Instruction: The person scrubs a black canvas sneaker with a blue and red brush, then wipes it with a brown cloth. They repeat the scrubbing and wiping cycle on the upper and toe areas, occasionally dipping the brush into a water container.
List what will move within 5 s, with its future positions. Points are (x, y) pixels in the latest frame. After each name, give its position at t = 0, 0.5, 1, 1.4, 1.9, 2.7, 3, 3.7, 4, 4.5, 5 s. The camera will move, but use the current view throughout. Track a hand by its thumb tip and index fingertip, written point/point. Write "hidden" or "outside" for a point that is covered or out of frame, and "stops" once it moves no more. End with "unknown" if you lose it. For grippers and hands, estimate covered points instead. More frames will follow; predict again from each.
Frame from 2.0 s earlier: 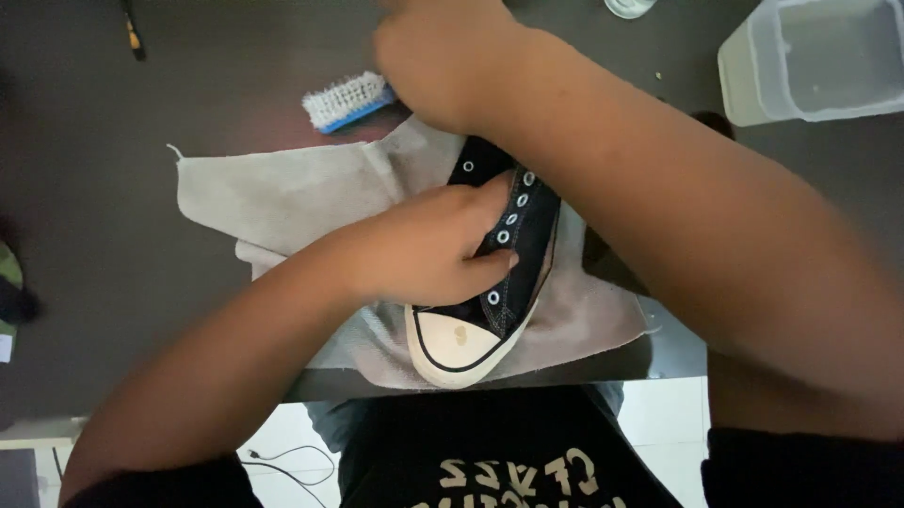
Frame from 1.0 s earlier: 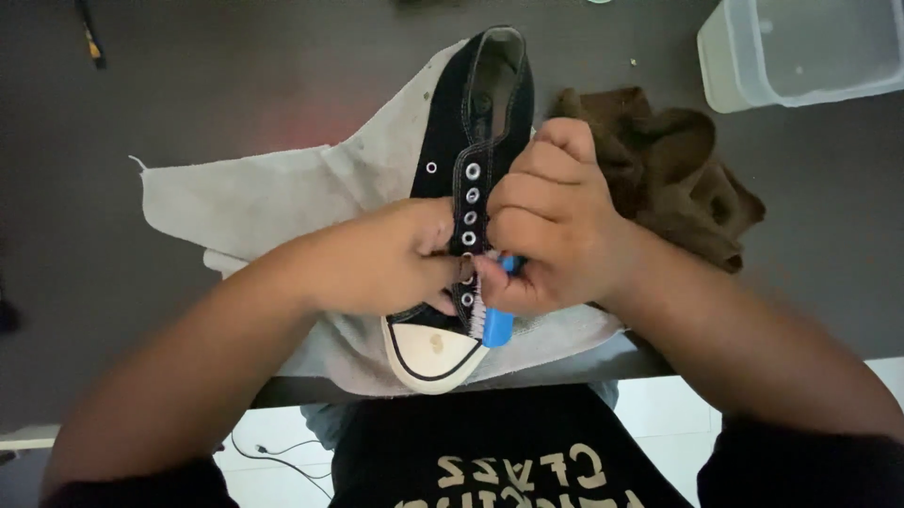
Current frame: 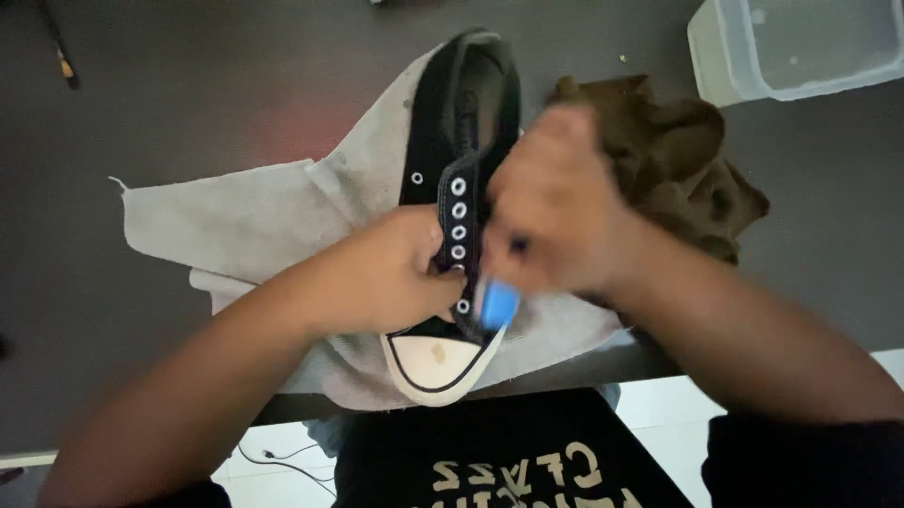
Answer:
black canvas sneaker: (455, 223) (451, 220) (448, 210) (456, 229) (453, 219) (457, 227) (462, 230) (464, 228) (464, 216) (462, 225) (472, 230)
blue and red scrub brush: (506, 279) (514, 238) (524, 220) (508, 283) (528, 238) (509, 304) (522, 289) (530, 265) (539, 235) (515, 295) (516, 301)
left hand: (455, 280)/(484, 274) (457, 276)/(480, 275) (457, 272)/(481, 275) (475, 267)/(492, 262) (476, 260)/(500, 251) (470, 260)/(482, 269) (467, 276)/(475, 280) (466, 272)/(468, 281) (468, 270)/(479, 278) (468, 275)/(461, 279) (471, 280)/(471, 289)
right hand: (494, 198)/(528, 218) (513, 196)/(545, 200) (508, 189)/(536, 208) (492, 218)/(538, 233) (502, 203)/(546, 222) (493, 226)/(531, 236) (502, 219)/(531, 222) (533, 191)/(556, 210) (509, 216)/(541, 224) (518, 210)/(541, 232) (508, 240)/(538, 232)

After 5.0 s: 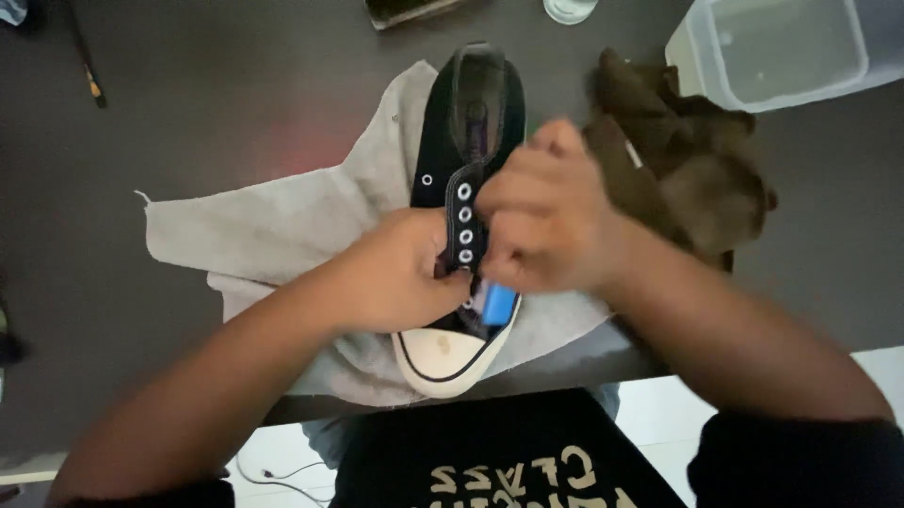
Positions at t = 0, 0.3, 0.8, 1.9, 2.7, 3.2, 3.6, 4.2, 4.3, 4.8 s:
black canvas sneaker: (463, 226) (461, 222) (461, 216) (469, 254) (466, 259) (464, 238) stops
blue and red scrub brush: (503, 286) (526, 238) (527, 223) (450, 123) (300, 123) stops
brown cloth: (681, 162) (681, 162) (681, 162) (681, 162) (681, 162) (681, 162) (633, 168) (596, 200) (596, 193) (602, 183)
left hand: (464, 272)/(463, 280) (462, 270)/(463, 274) (465, 268)/(476, 266) (467, 273)/(473, 262) (462, 281)/(466, 263) (466, 280)/(490, 269) (464, 279)/(491, 264) (463, 279)/(483, 267) (459, 279)/(479, 269) (462, 279)/(475, 273)
right hand: (493, 227)/(521, 222) (525, 185)/(546, 197) (503, 214)/(529, 207) (468, 126)/(446, 101) (353, 116)/(342, 118) (571, 168)/(587, 129) (602, 204)/(603, 177) (536, 293)/(500, 277) (525, 312)/(498, 299) (516, 290)/(513, 265)

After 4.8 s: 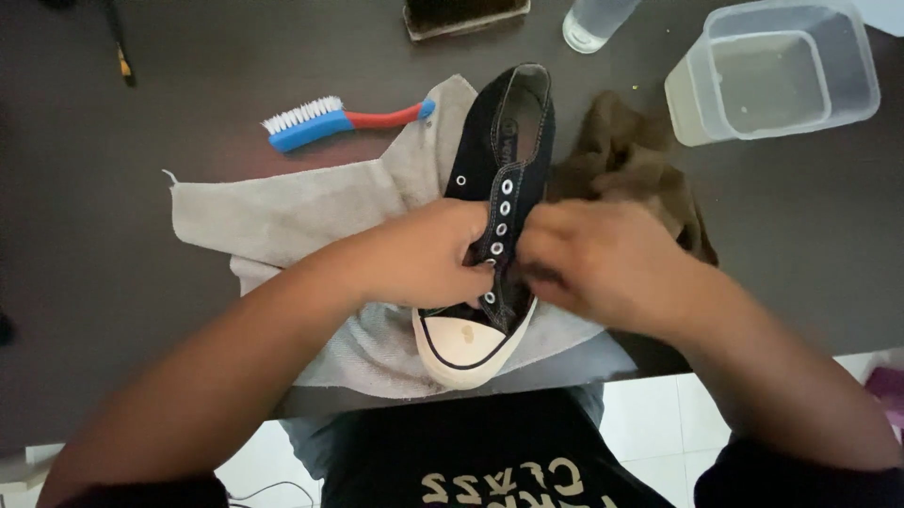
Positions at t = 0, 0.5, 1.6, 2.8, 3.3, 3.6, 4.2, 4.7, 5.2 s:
brown cloth: (629, 183) (634, 184) (614, 199) (633, 179) (639, 173) (640, 179) (642, 170) (639, 179) (639, 188)
left hand: (486, 271)/(499, 266) (491, 268)/(505, 269) (500, 256)/(513, 256) (504, 243)/(500, 236) (496, 234)/(502, 221) (497, 230)/(497, 212) (502, 232)/(496, 227) (501, 235)/(488, 237) (499, 234)/(492, 229)
right hand: (532, 285)/(533, 260) (531, 261)/(529, 243) (636, 150)/(652, 132) (528, 269)/(533, 266) (529, 237)/(532, 228) (519, 260)/(516, 254) (546, 225)/(547, 211) (539, 283)/(531, 278) (524, 306)/(516, 298)

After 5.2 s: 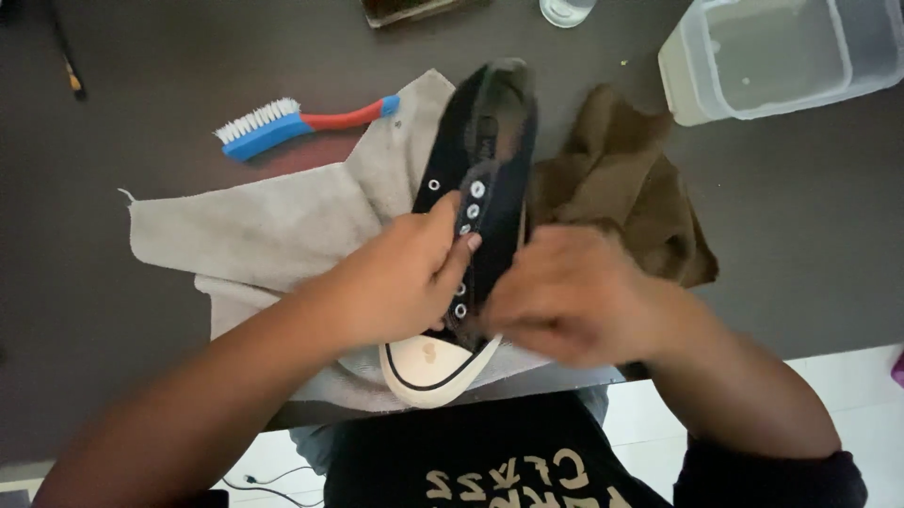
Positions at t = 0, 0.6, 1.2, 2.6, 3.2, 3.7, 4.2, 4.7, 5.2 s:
black canvas sneaker: (469, 236) (463, 234) (460, 231) (471, 232) (470, 229) (471, 233) (465, 230) (466, 230) (459, 264)
brown cloth: (619, 190) (618, 176) (611, 172) (627, 211) (607, 212) (621, 202) (618, 202) (597, 213) (628, 226)
left hand: (476, 240)/(471, 232) (476, 235)/(471, 234) (475, 232)/(476, 221) (471, 230)/(475, 206) (472, 230)/(479, 208) (471, 228)/(468, 227) (472, 228)/(466, 230) (476, 227)/(474, 222) (464, 194)/(442, 131)
right hand: (499, 321)/(490, 313) (536, 263)/(532, 251) (513, 255)/(517, 245) (722, 141)/(712, 149) (655, 190)/(660, 175) (488, 335)/(491, 327) (487, 326)/(483, 318) (541, 306)/(568, 214) (631, 257)/(642, 216)

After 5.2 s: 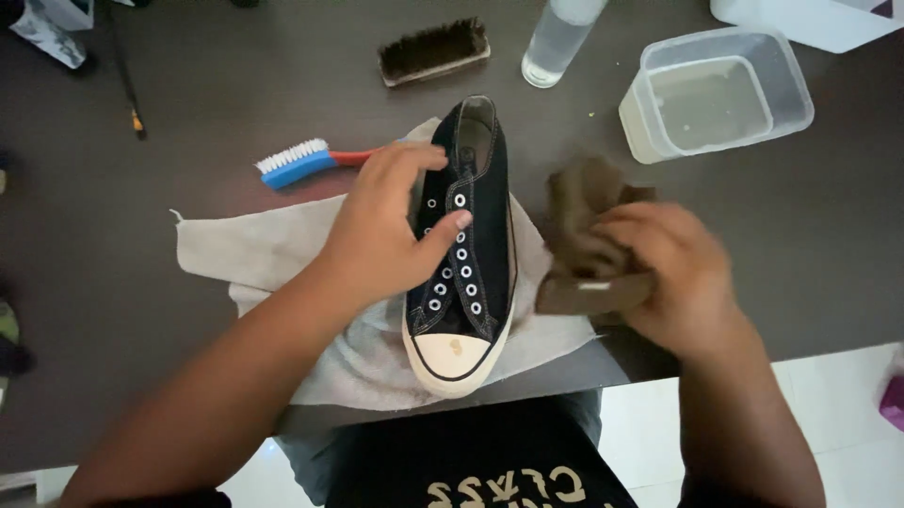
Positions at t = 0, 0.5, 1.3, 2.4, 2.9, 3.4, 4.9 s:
black canvas sneaker: (462, 251) (447, 256) (482, 255) (482, 255) (482, 255) (482, 255) (500, 257)
brown cloth: (596, 243) (590, 140) (594, 147) (594, 147) (594, 147) (594, 147) (604, 136)
light grey towel: (360, 317) (360, 317) (385, 296) (397, 296) (393, 294) (391, 289) (396, 295)
left hand: (462, 216)/(444, 166) (472, 235)/(447, 153) (370, 298)/(364, 208) (473, 153)/(468, 155) (505, 113)/(508, 121) (346, 131)/(343, 85) (474, 215)/(468, 183)
right hand: (600, 268)/(606, 233) (600, 152)/(614, 107) (559, 334)/(559, 295) (556, 262)/(554, 248) (570, 245)/(569, 237) (583, 232)/(574, 241) (612, 187)/(624, 155)

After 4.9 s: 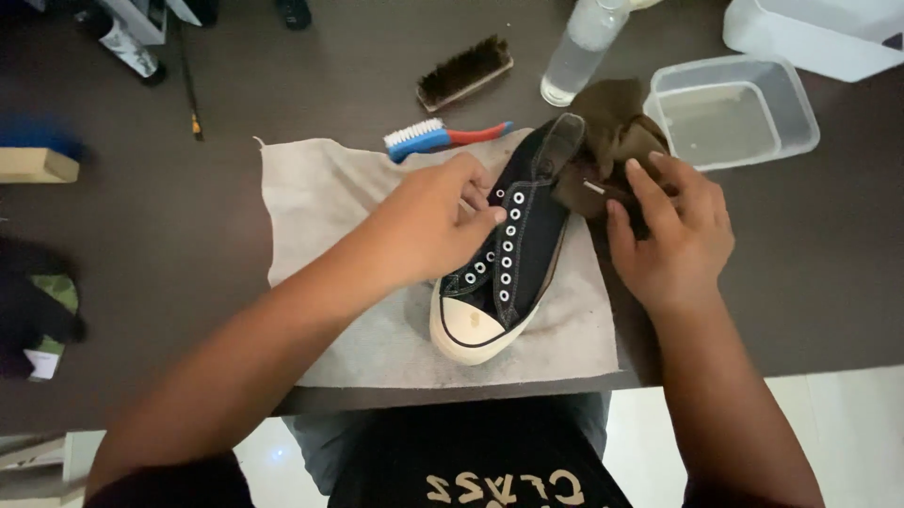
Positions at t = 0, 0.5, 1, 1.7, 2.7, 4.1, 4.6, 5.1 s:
black canvas sneaker: (508, 243) (520, 236) (529, 226) (517, 221) (501, 241) (525, 247) (531, 229) (540, 223)
blue and red scrub brush: (446, 137) (446, 137) (446, 137) (446, 137) (446, 137) (801, 89) (800, 106) (748, 132)
brown cloth: (613, 148) (620, 150) (640, 167) (632, 167) (634, 152) stops
left hand: (489, 214)/(485, 186) (496, 217)/(505, 200) (489, 219)/(505, 204) (482, 214)/(494, 201) (500, 223)/(494, 213) (525, 257)/(529, 244) (499, 256)/(522, 257) (522, 257)/(530, 242)
right hand: (620, 195)/(630, 165) (645, 193)/(648, 187) (698, 210)/(713, 187) (682, 216)/(694, 195) (506, 137)/(506, 123) (780, 94)/(794, 85) (788, 124)/(800, 88) (741, 141)/(761, 122)

